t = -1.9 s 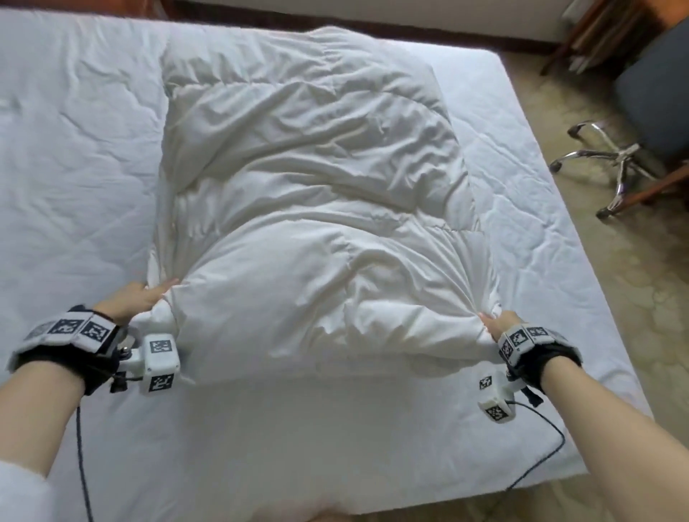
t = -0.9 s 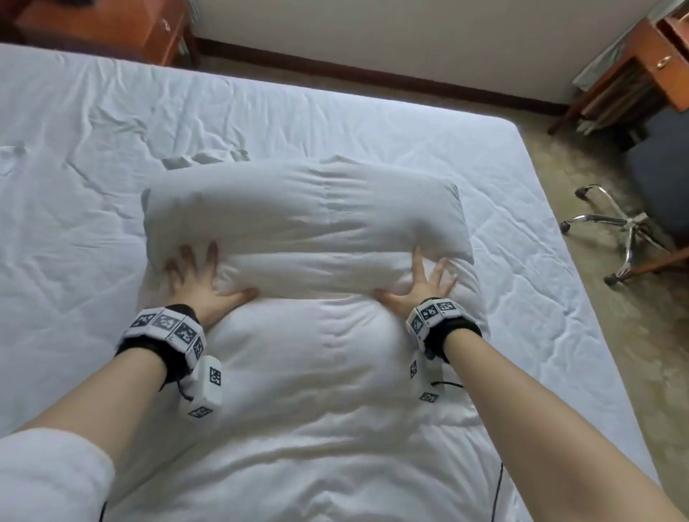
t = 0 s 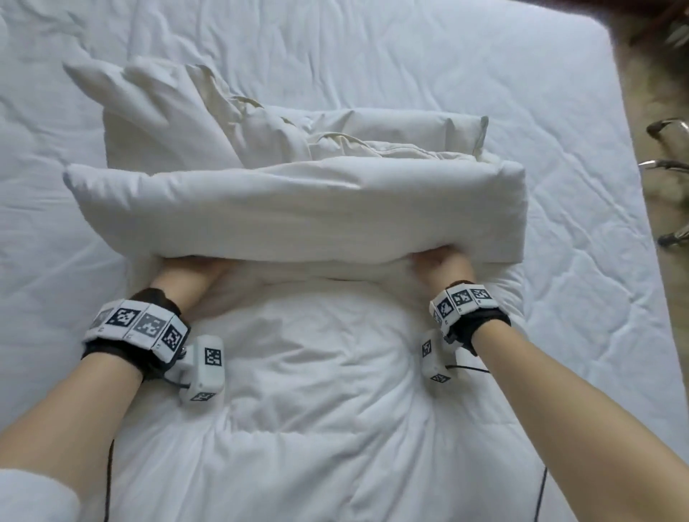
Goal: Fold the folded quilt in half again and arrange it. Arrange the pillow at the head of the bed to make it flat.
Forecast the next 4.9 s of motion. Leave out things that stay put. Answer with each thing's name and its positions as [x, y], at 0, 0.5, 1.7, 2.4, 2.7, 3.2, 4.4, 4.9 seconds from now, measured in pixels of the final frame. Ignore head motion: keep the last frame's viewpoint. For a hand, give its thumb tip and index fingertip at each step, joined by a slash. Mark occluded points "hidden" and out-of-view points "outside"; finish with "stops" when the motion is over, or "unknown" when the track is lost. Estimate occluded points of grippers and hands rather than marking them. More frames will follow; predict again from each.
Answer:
white folded quilt: [318, 317] [327, 307] [315, 320] [320, 338] [316, 326] [327, 334] [339, 347] [342, 332]
left hand: [230, 254]/[212, 247] [223, 187]/[160, 130] [273, 212]/[232, 189] [225, 421]/[195, 345] [212, 460]/[190, 390] outside/[119, 510] outside outside
right hand: [409, 250]/[421, 252] [423, 211]/[424, 178] [338, 237]/[373, 183] [396, 444]/[431, 383] [386, 463]/[416, 407] outside/[448, 504] outside outside

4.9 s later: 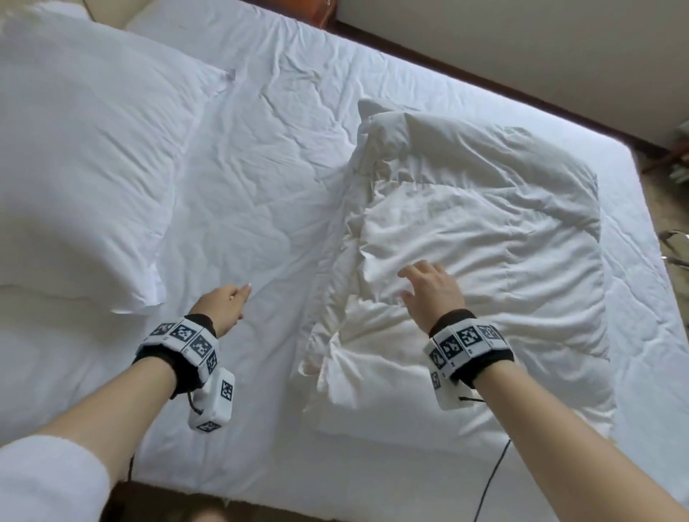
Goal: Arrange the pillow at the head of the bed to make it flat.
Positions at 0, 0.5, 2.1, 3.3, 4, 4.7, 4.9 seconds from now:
white folded quilt: [474, 269] [474, 269] [258, 191] [259, 198] [246, 186] [178, 181] [175, 176]
white pillow: [86, 161] [86, 161] outside [63, 156] outside outside outside
left hand: [247, 282]/[244, 306] [181, 278]/[180, 297] outside outside outside outside outside
right hand: [401, 285]/[396, 267] [340, 271]/[310, 247] [46, 200]/[60, 196] [81, 187]/[79, 166] [63, 156]/[73, 166] outside outside

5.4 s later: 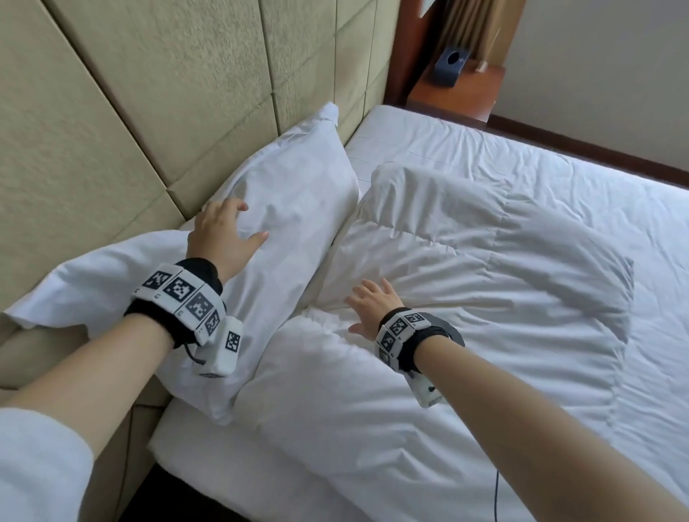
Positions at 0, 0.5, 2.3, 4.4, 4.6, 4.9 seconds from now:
white folded quilt: [452, 323] [477, 336] hidden [271, 194] [274, 207] [253, 234]
white pillow: [248, 258] [254, 261] [402, 263] [365, 279] [365, 279] [364, 287]
left hand: [265, 234]/[244, 208] [278, 242]/[260, 211] [361, 104]/[360, 82] [262, 202]/[256, 207] [273, 184]/[255, 179] [304, 186]/[299, 175]
right hand: [347, 326]/[343, 296] [325, 294]/[315, 274] [546, 202]/[589, 189] unknown

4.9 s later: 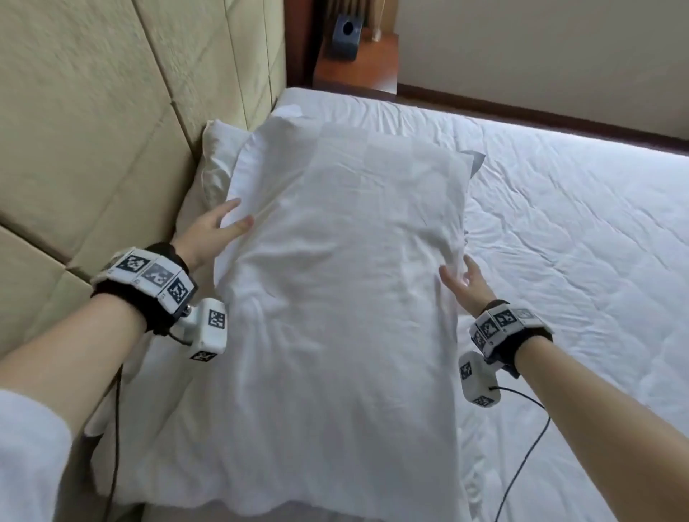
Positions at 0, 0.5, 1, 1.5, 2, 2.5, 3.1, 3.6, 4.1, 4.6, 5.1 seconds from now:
white pillow: [344, 307] [337, 307] [334, 296] stops
left hand: [254, 218]/[240, 203] [283, 281]/[255, 248] [291, 281]/[267, 255] [285, 299]/[259, 275] [294, 338]/[265, 309] [296, 330]/[267, 306] [324, 169]/[291, 137] [331, 187]/[302, 176] [328, 191]/[298, 182] [314, 241]/[283, 223] [292, 304]/[262, 282]
right hand: [432, 266]/[456, 254] [358, 301]/[397, 254] [349, 293]/[381, 259] [372, 319]/[390, 295] [355, 348]/[386, 314] [365, 331]/[383, 316] [396, 186]/[424, 160] [367, 204]/[389, 181] [370, 206]/[393, 186] [356, 261]/[385, 228] [360, 321]/[383, 286]

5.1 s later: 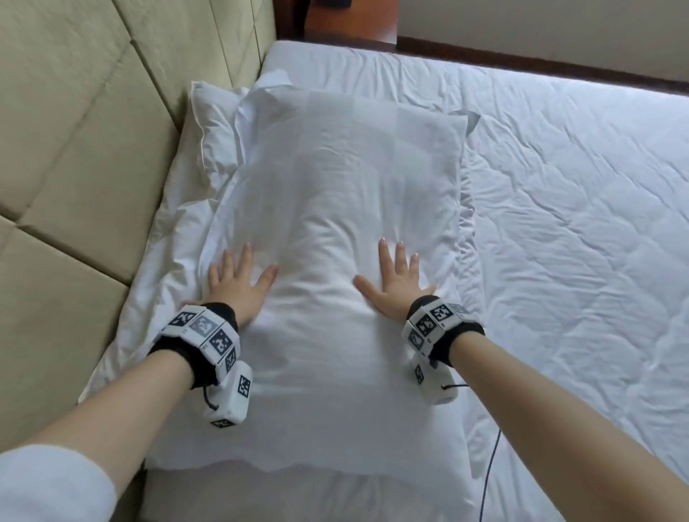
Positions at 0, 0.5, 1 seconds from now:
left hand: [279, 264]/[248, 243] [254, 319]/[229, 289] [255, 322]/[234, 289]
right hand: [353, 281]/[380, 244] [382, 336]/[403, 299] [385, 340]/[408, 307]

